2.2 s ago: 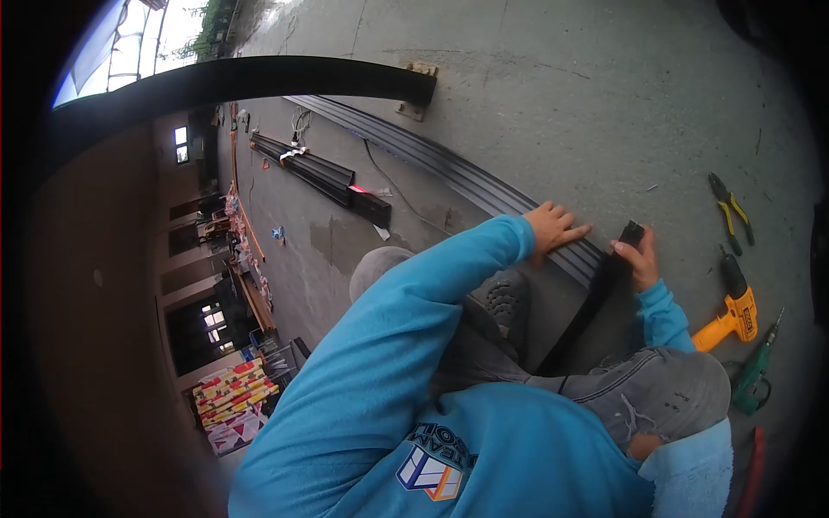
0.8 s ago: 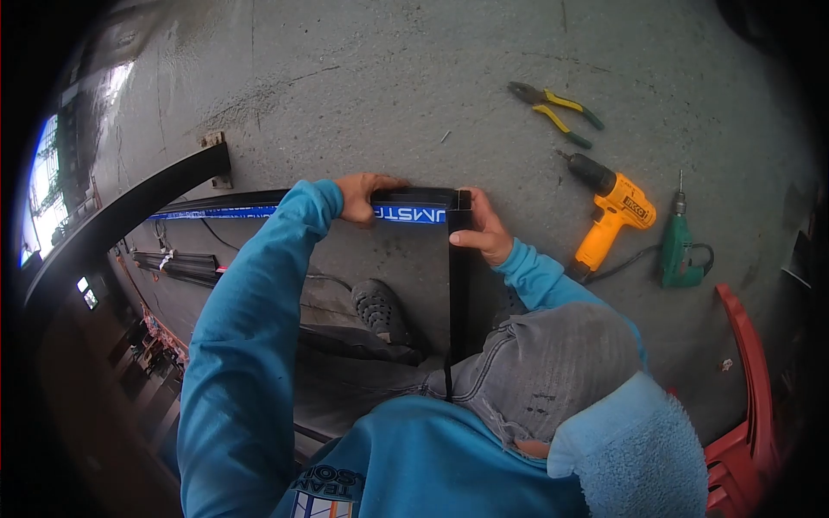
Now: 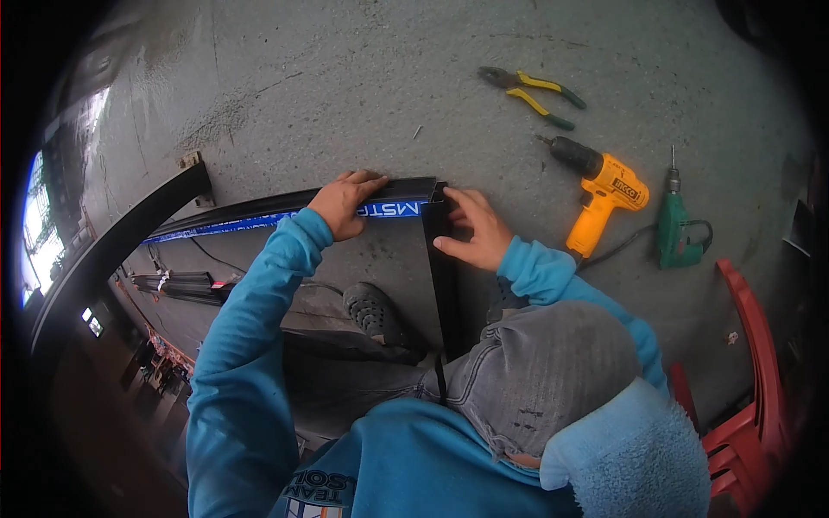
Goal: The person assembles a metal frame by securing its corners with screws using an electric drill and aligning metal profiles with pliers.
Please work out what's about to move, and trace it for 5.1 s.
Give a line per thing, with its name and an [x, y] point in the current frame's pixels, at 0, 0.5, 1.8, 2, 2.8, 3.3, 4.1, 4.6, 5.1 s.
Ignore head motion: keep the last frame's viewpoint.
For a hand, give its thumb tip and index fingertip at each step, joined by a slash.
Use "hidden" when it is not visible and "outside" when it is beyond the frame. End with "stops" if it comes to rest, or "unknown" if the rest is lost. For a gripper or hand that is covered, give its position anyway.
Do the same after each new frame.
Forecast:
long black metal profile with blue tape: [278, 211] [279, 208] [327, 205] [315, 206] [309, 212] [286, 222] [286, 222] [308, 210] [292, 208]
short black metal profile: [444, 278] [445, 279] [454, 259] [454, 259] [452, 279] stops
small silver screw: [417, 131] [417, 131] [417, 131] [417, 131] [417, 131] [414, 135] [471, 169] [450, 196] [432, 199]
left hand: [356, 216]/[385, 176] [353, 214]/[380, 184] [416, 227]/[431, 195] [403, 225]/[420, 190] [400, 226]/[421, 191] [411, 179]/[416, 152] [466, 179]/[467, 168] [414, 228]/[435, 169] [396, 220]/[419, 178]
right hand: [436, 248]/[451, 185] [429, 246]/[441, 197] [577, 210]/[606, 204] [578, 211]/[605, 203] [432, 250]/[442, 201] [591, 230]/[611, 220] [539, 205]/[539, 192] [458, 196]/[453, 195] [445, 200]/[444, 198]

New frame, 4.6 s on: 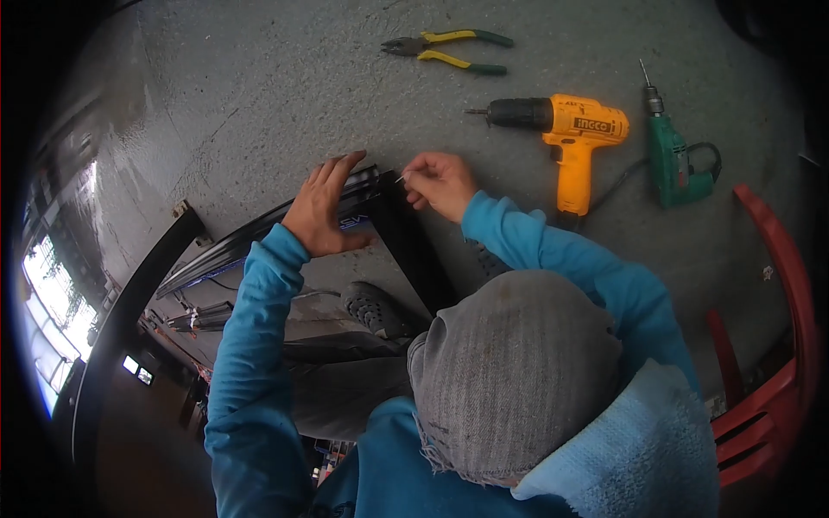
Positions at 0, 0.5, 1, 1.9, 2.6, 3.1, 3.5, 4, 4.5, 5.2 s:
long black metal profile with blue tape: [253, 237] [251, 236] [230, 243] [237, 244] [235, 245] [230, 243] [237, 238] [244, 233] stops
small silver screw: [402, 179] [387, 187] [388, 210] [423, 207] [415, 211] [426, 220] stops
left hand: [362, 223]/[364, 160] [353, 218]/[365, 170] [371, 245]/[370, 188] [384, 249]/[396, 196] [389, 244]/[395, 198] [386, 252]/[388, 199] [387, 254]/[384, 206] [390, 250]/[387, 202] [395, 253]/[393, 196] [396, 250]/[397, 199]
right hand: [403, 178]/[399, 178] [395, 185]/[394, 183] [392, 205]/[390, 209] [423, 201]/[420, 201] [416, 211]/[407, 204] [422, 221]/[414, 215] [423, 224]/[420, 221] [426, 222]/[424, 222] [415, 217]/[420, 228] [421, 215]/[423, 227]

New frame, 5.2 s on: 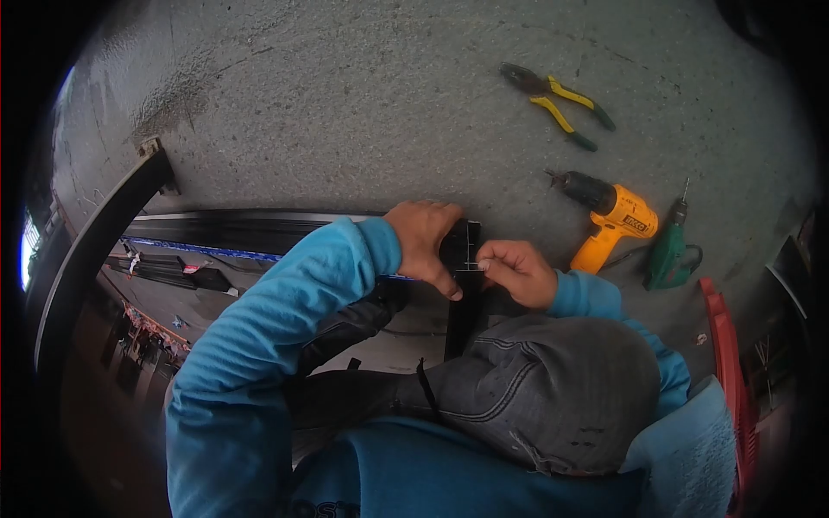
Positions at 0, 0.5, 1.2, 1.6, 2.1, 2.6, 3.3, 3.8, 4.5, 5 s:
long black metal profile with blue tape: [272, 233] [261, 231] [256, 227] [254, 234] [246, 247] [244, 245] [290, 237] [290, 237] [290, 237] [273, 227]
orange cordless drill: [620, 216] [620, 216] [651, 249] [603, 270] [583, 279] [585, 275] [627, 282] [632, 311] [608, 292] [636, 254]
small silver screw: [473, 264] [478, 243] stops
left hand: [451, 295]/[449, 231] [454, 280]/[455, 221] [454, 271]/[456, 212] [459, 271]/[461, 216] [462, 274]/[467, 213] [458, 271]/[460, 206] [583, 205]/[586, 203] [659, 196]/[659, 226] [635, 187]/[629, 195] [439, 269]/[460, 193]
right hand: [482, 264]/[478, 274] [611, 249]/[635, 241] [623, 278]/[633, 246] [583, 295]/[585, 260] [564, 303]/[556, 276] [567, 299]/[562, 270] [598, 302]/[606, 266] [596, 299]/[628, 288] [597, 272]/[622, 257] [622, 262]/[624, 233]

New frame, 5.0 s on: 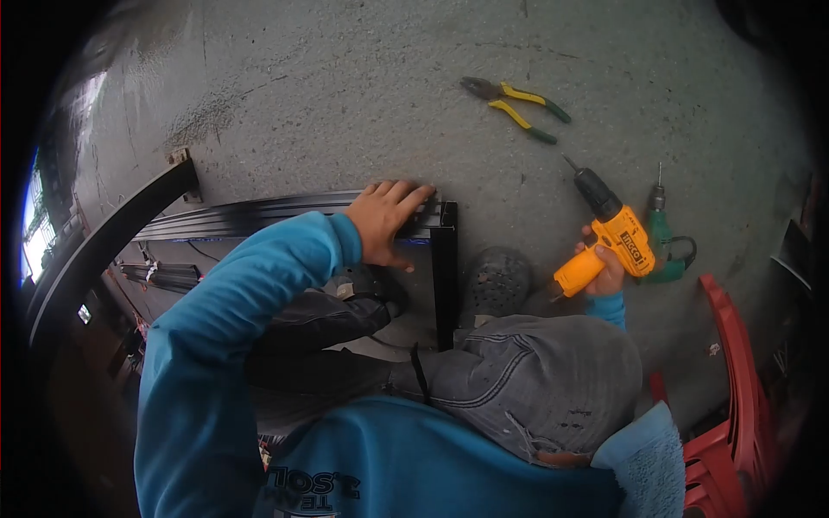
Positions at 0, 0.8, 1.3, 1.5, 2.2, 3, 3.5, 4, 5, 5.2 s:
long black metal profile with blue tape: [278, 214] [268, 213] [269, 217] [263, 217] [266, 220] [275, 215] [275, 214] [274, 216] [269, 220] [264, 223]
short black metal profile: [444, 281] [444, 281] [453, 292] stops
orange cordless drill: [613, 238] [595, 235] stops
small silver screw: [454, 231] [454, 231] [456, 240] stops
left hand: [418, 254]/[433, 187] [430, 256]/[436, 208] [427, 258]/[431, 218] [427, 264]/[428, 227] [430, 264]/[434, 228] stops
right hand: [599, 247]/[599, 221] [527, 247]/[526, 247] [464, 238]/[453, 241] [464, 243]/[454, 247] [461, 247]/[455, 252] [459, 248]/[455, 254] [457, 245]/[454, 252] [459, 243]/[455, 257] [567, 256]/[570, 250] [586, 263]/[603, 260]

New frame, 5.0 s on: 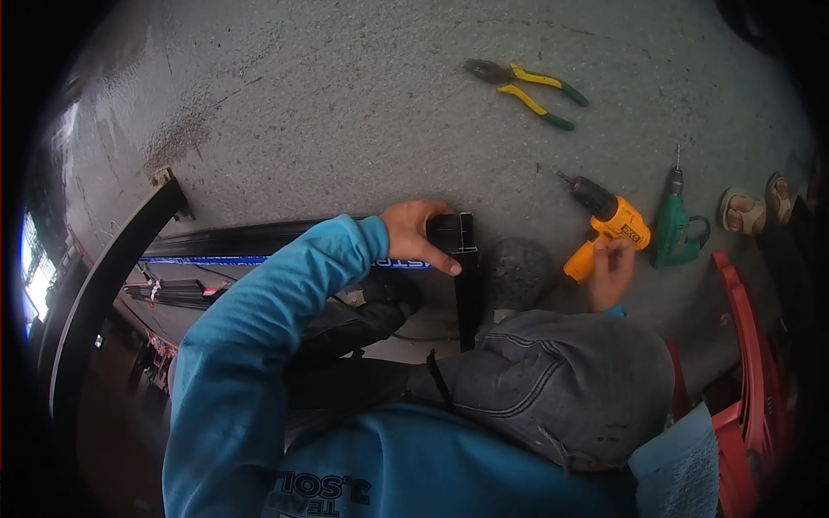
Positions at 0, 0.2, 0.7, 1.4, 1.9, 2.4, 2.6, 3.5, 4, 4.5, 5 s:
long black metal profile with blue tape: [266, 242] [261, 247] [258, 267] [259, 279] [259, 279] [262, 272] [267, 267] [272, 239] [270, 236] [276, 236] [279, 236]
orange cordless drill: [615, 223] [615, 225] [618, 230] [589, 254] [587, 251] [592, 243] [592, 247] [588, 245] [590, 243] [590, 230] [588, 246]
right hand: [587, 248]/[589, 241] [603, 249]/[620, 245] [593, 251]/[597, 236] [575, 291]/[572, 260] [574, 288]/[567, 260] [581, 286]/[574, 253] [584, 290]/[579, 249] [573, 280]/[562, 256] [576, 280]/[566, 259] [581, 269]/[567, 242] [577, 281]/[563, 255]

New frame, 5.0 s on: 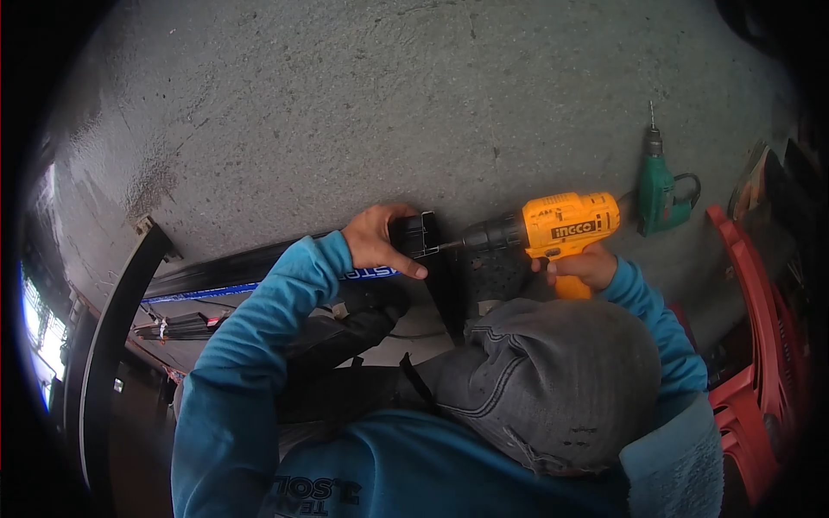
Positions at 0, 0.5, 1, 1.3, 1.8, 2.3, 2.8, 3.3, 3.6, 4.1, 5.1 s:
long black metal profile with blue tape: [249, 271] [237, 280] [230, 284] [233, 290] [227, 293] [225, 293] [224, 296] [228, 278] [238, 265] [242, 268] [250, 276]
orange cordless drill: [560, 228] [550, 224] [554, 213] [550, 216] [554, 205] [555, 212] [554, 216] [550, 215] [573, 191] [558, 192] [558, 192]
small silver screw: [431, 249] [431, 249] [431, 249] [431, 249] [431, 249] [431, 249] [431, 249] [431, 249] [431, 249] [431, 249] [428, 268]
left hand: [418, 275]/[418, 227] [394, 275]/[401, 212] [384, 253]/[404, 203] [382, 254]/[405, 203] [381, 254]/[405, 203] [382, 253]/[405, 202] [383, 251]/[405, 201] [405, 262]/[407, 196] [407, 259]/[403, 198] [406, 283]/[399, 218] [409, 305]/[396, 235]
right hand: [552, 267]/[535, 241] [537, 259]/[520, 236] [535, 248]/[519, 228] [532, 248]/[516, 229] [535, 228]/[517, 214] [536, 232]/[518, 219] [533, 236]/[515, 225] [539, 235]/[520, 222] [563, 209]/[550, 195] [446, 229]/[438, 231] [432, 268]/[438, 281]

